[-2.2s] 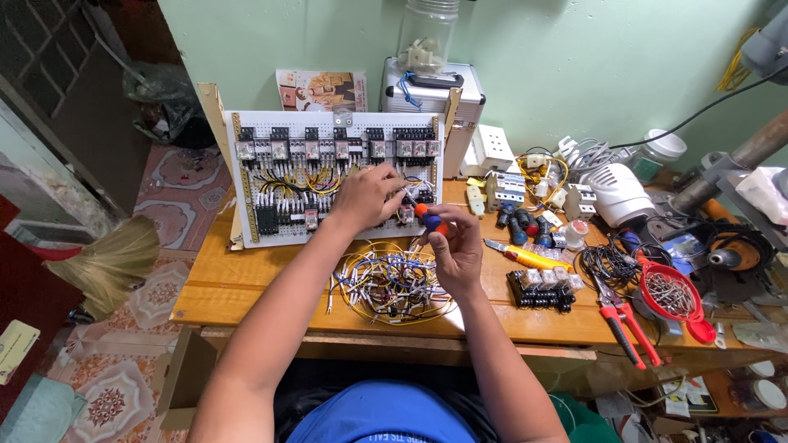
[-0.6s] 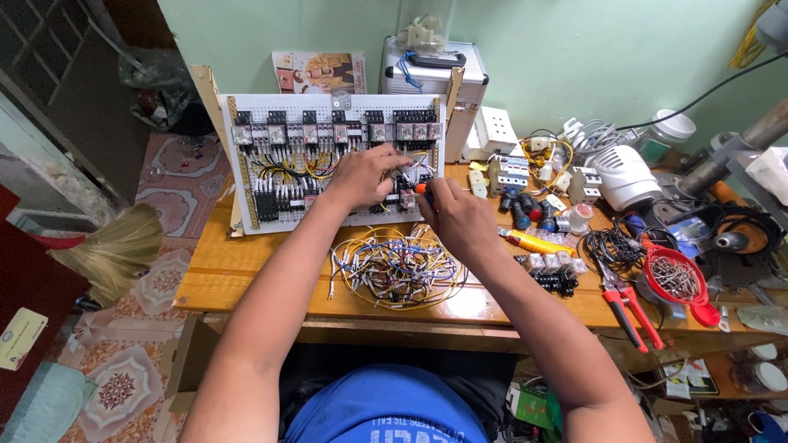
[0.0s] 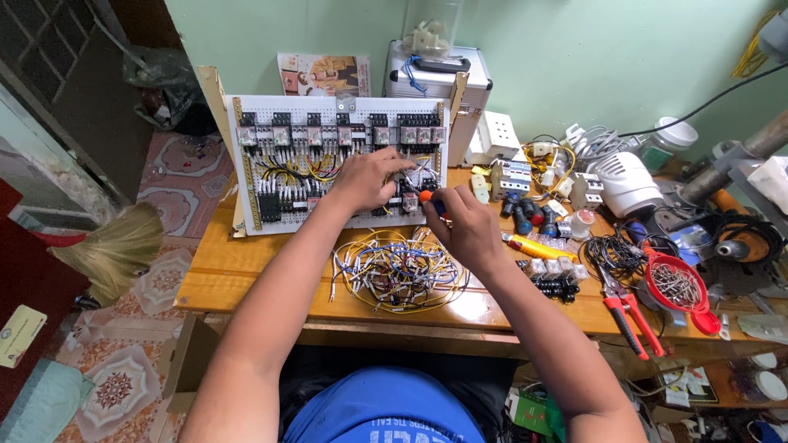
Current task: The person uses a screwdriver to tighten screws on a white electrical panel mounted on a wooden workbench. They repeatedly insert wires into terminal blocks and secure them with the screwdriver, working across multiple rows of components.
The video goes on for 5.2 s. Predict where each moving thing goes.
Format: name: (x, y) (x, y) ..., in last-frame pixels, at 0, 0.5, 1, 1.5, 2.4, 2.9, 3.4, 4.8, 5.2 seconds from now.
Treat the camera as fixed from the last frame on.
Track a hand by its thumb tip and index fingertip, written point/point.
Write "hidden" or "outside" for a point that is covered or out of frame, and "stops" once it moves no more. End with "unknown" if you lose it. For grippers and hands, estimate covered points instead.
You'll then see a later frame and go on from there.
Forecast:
right hand: (426, 205)/(434, 200) (427, 203)/(435, 198) (425, 209)/(423, 202) (434, 220)/(423, 215) (416, 210)/(416, 203) (424, 207)/(417, 200) (421, 208)/(419, 203) (452, 217)/(440, 195) (447, 221)/(437, 203)

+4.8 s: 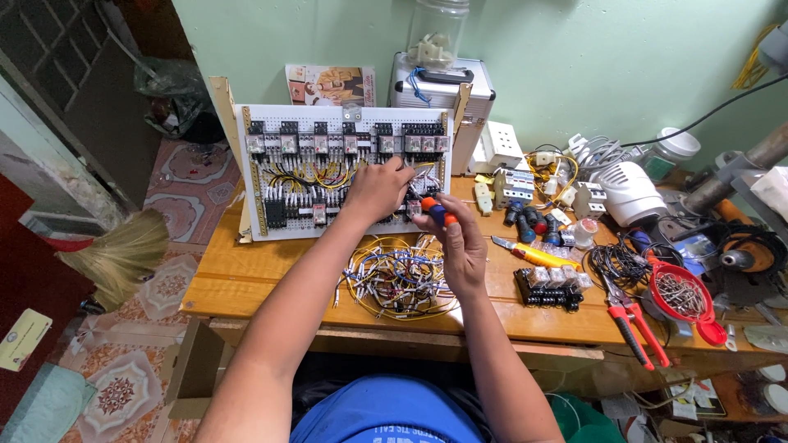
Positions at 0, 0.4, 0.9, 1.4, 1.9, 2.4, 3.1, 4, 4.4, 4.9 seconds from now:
orange and blue screwdriver: (432, 208) (430, 209) (425, 209) (428, 209) (425, 210) (424, 203) (423, 202) (420, 202) (422, 201) (436, 237)
right hand: (455, 223)/(444, 201) (451, 226)/(441, 209) (444, 230)/(437, 216) (448, 229)/(445, 216) (430, 228)/(439, 211) (425, 219)/(431, 204) (419, 222)/(430, 200) (419, 214)/(429, 203) (417, 212)/(433, 206) (435, 241)/(441, 234)

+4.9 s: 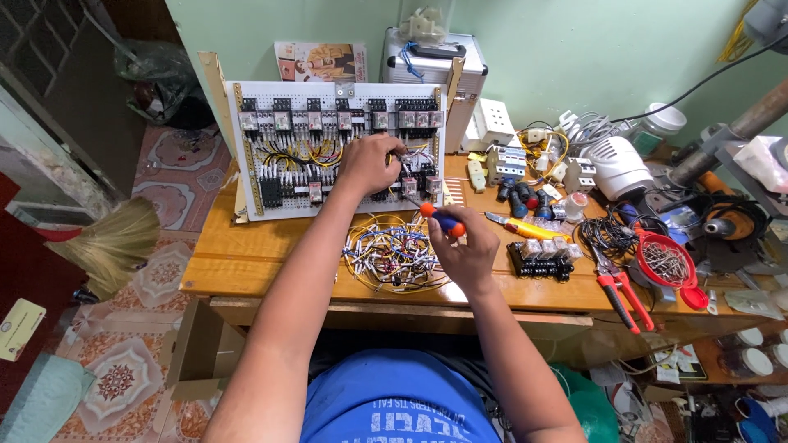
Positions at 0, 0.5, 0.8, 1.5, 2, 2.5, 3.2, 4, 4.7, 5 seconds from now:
orange and blue screwdriver: (433, 214) (422, 210) (415, 210) (414, 202) (406, 194) (406, 190) (411, 190) (407, 185) (407, 190) (402, 194)
left hand: (395, 161)/(404, 156) (395, 162)/(402, 157) (395, 161)/(403, 157) (395, 163)/(399, 157) (394, 173)/(398, 173) (390, 170)/(397, 173) (391, 171)/(394, 174) (390, 170)/(393, 171) (394, 167)/(395, 164) (396, 166)/(398, 161)
right hand: (432, 218)/(438, 212) (414, 221)/(421, 212) (407, 220)/(413, 212) (408, 212)/(414, 203) (405, 197)/(411, 191) (410, 198)/(418, 194) (414, 215)/(405, 201) (402, 203)/(398, 192) (395, 212)/(391, 197) (406, 199)/(403, 187)

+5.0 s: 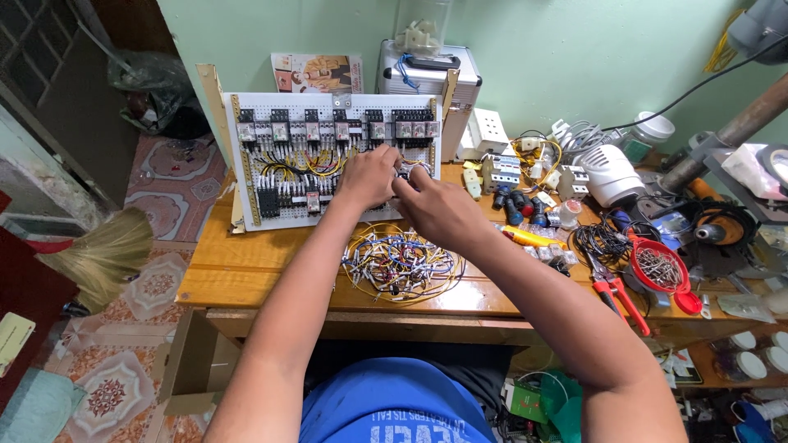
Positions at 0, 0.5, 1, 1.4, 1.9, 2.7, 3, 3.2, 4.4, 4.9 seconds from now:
orange and blue screwdriver: (399, 199) (400, 199) (400, 198) (401, 197) (403, 197) (405, 199) (405, 197) (404, 198) (470, 317) hidden
right hand: (402, 205)/(400, 193) (407, 205)/(409, 193) (414, 210)/(405, 199) (410, 204)/(406, 193) (406, 206)/(405, 189) (407, 211)/(413, 202) (409, 214)/(411, 196) (405, 213)/(415, 204) (459, 315)/(456, 317) unknown

